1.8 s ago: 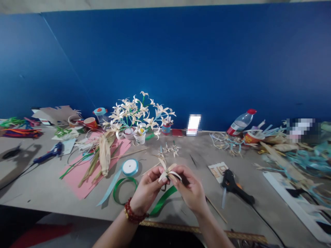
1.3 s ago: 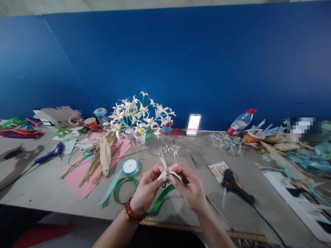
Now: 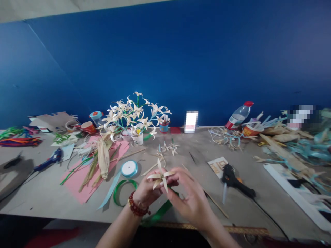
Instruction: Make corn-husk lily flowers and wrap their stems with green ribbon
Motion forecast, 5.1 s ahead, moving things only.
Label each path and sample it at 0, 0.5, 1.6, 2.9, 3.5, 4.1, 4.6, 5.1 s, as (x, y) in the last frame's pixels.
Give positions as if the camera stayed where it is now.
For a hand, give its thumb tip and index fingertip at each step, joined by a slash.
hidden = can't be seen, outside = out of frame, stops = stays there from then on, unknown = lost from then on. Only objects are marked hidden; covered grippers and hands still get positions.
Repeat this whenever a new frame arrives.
cream corn-husk lily flower: (162, 176) (165, 178) (165, 182) (169, 172) (169, 168) (170, 161) (170, 163) (174, 161)
green satin ribbon: (159, 214) (158, 207) (154, 207) (156, 201) (155, 202) (156, 203) stops
left hand: (165, 184)/(164, 177) (165, 181)/(164, 179) (162, 180)/(162, 180) (167, 176)/(165, 173) (167, 172)/(167, 172) (168, 166)/(167, 167) (167, 166)/(169, 169) (170, 167)/(170, 167)
right hand: (167, 188)/(166, 185) (171, 180)/(170, 181) (167, 182)/(165, 181) (170, 173)/(171, 175) (169, 170)/(170, 175) (171, 165)/(171, 168) (171, 166)/(171, 169) (174, 163)/(174, 164)

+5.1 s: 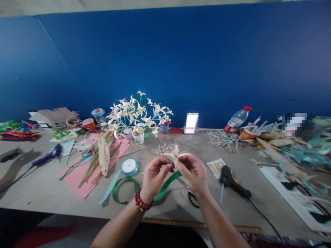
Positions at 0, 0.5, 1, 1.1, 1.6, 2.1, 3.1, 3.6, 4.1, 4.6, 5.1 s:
cream corn-husk lily flower: (176, 158) (174, 158) (172, 155) (172, 155) (171, 156) (172, 156) (172, 157) (173, 156) (168, 156) (165, 161) (165, 164)
left hand: (173, 164)/(171, 164) (172, 165)/(173, 168) (170, 164)/(171, 165) (170, 164)/(170, 165) (170, 164)/(169, 164) (169, 164)/(170, 166) (171, 166)/(171, 168) (172, 166)/(171, 166) (170, 167)/(170, 169) (167, 165)/(165, 162) (166, 169)/(165, 171)
right hand: (176, 160)/(175, 162) (174, 162)/(174, 164) (173, 161)/(174, 168) (173, 161)/(173, 167) (171, 160)/(173, 165) (171, 161)/(173, 166) (173, 164)/(175, 166) (171, 161)/(173, 165) (169, 165)/(171, 167) (171, 164)/(170, 167) (169, 172)/(170, 173)

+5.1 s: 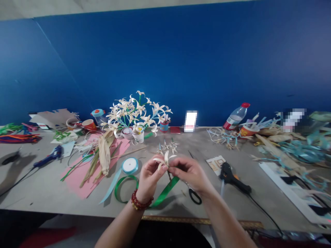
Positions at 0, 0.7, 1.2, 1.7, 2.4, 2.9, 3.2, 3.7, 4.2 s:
cream corn-husk lily flower: (165, 161) (164, 165) (163, 175) (162, 180) (162, 182) (159, 176) (161, 174) (168, 178) (168, 177)
green satin ribbon: (162, 197) (164, 200) (165, 212) (163, 211) (165, 210) (166, 211) (165, 206) (163, 200) (135, 192)
left hand: (167, 166)/(165, 168) (166, 172)/(163, 169) (165, 181)/(161, 180) (161, 183)/(159, 180) (163, 186)/(161, 183) (162, 181)/(161, 180) (163, 180)/(161, 178) (164, 183)/(162, 180) (163, 185)/(168, 185)
right hand: (169, 168)/(170, 169) (168, 173)/(168, 175) (166, 183)/(166, 183) (168, 185)/(165, 188) (167, 186)/(166, 190) (165, 182)/(165, 186) (168, 181)/(165, 181) (169, 181)/(169, 183) (169, 180)/(168, 182)

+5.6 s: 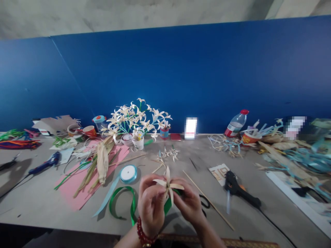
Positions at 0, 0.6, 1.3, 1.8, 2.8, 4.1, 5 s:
cream corn-husk lily flower: (169, 186) (171, 185) (171, 186) (171, 187) (167, 184) (162, 180) (159, 176)
green satin ribbon: (168, 206) (170, 204) (171, 207) (170, 207) (166, 215) (166, 216) (166, 239)
left hand: (160, 190)/(165, 190) (163, 192)/(167, 194) (167, 192)/(166, 191) (165, 190)/(162, 195) (165, 187)/(165, 187) (164, 185)/(161, 184) (161, 184)/(161, 184)

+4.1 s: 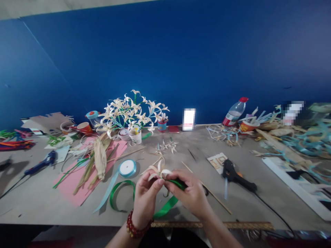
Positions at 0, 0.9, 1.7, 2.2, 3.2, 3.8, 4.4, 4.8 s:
green satin ribbon: (165, 209) (166, 232) (166, 226) (170, 228) (175, 217) (168, 222) stops
left hand: (163, 179)/(159, 178) (159, 178)/(159, 178) (161, 177)/(159, 178) (162, 177)/(165, 181) (162, 177)/(161, 174) (162, 176)/(162, 178) (165, 180)/(166, 182) (165, 180)/(164, 179)
right hand: (167, 182)/(166, 183) (163, 182)/(164, 183) (165, 182)/(163, 182) (163, 184)/(167, 182) (164, 182)/(165, 182) (165, 182)/(170, 182) (166, 186)/(167, 187) (167, 184)/(169, 189)

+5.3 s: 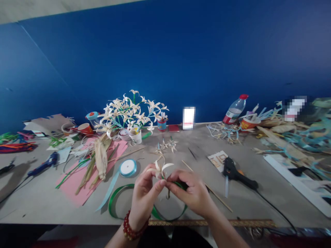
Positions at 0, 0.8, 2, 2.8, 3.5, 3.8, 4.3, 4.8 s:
cream corn-husk lily flower: (161, 171) (160, 169) (161, 173) (156, 173) (161, 179) (162, 177) (162, 172) (160, 173)
green satin ribbon: (161, 220) (160, 218) (165, 224) (163, 228) (163, 226) (163, 226) (165, 217) (163, 211)
left hand: (164, 179)/(163, 180) (163, 179)/(161, 176) (164, 183)/(165, 183) (160, 183)/(162, 188) (163, 187)/(167, 185) (164, 185)/(166, 190) (162, 180)/(163, 179) (163, 181)/(164, 180)
right hand: (166, 182)/(168, 188) (164, 182)/(170, 190) (165, 191)/(172, 189) (163, 191)/(167, 191) (161, 194)/(167, 195) (163, 195)/(168, 194) (164, 183)/(168, 186) (165, 187)/(168, 189)

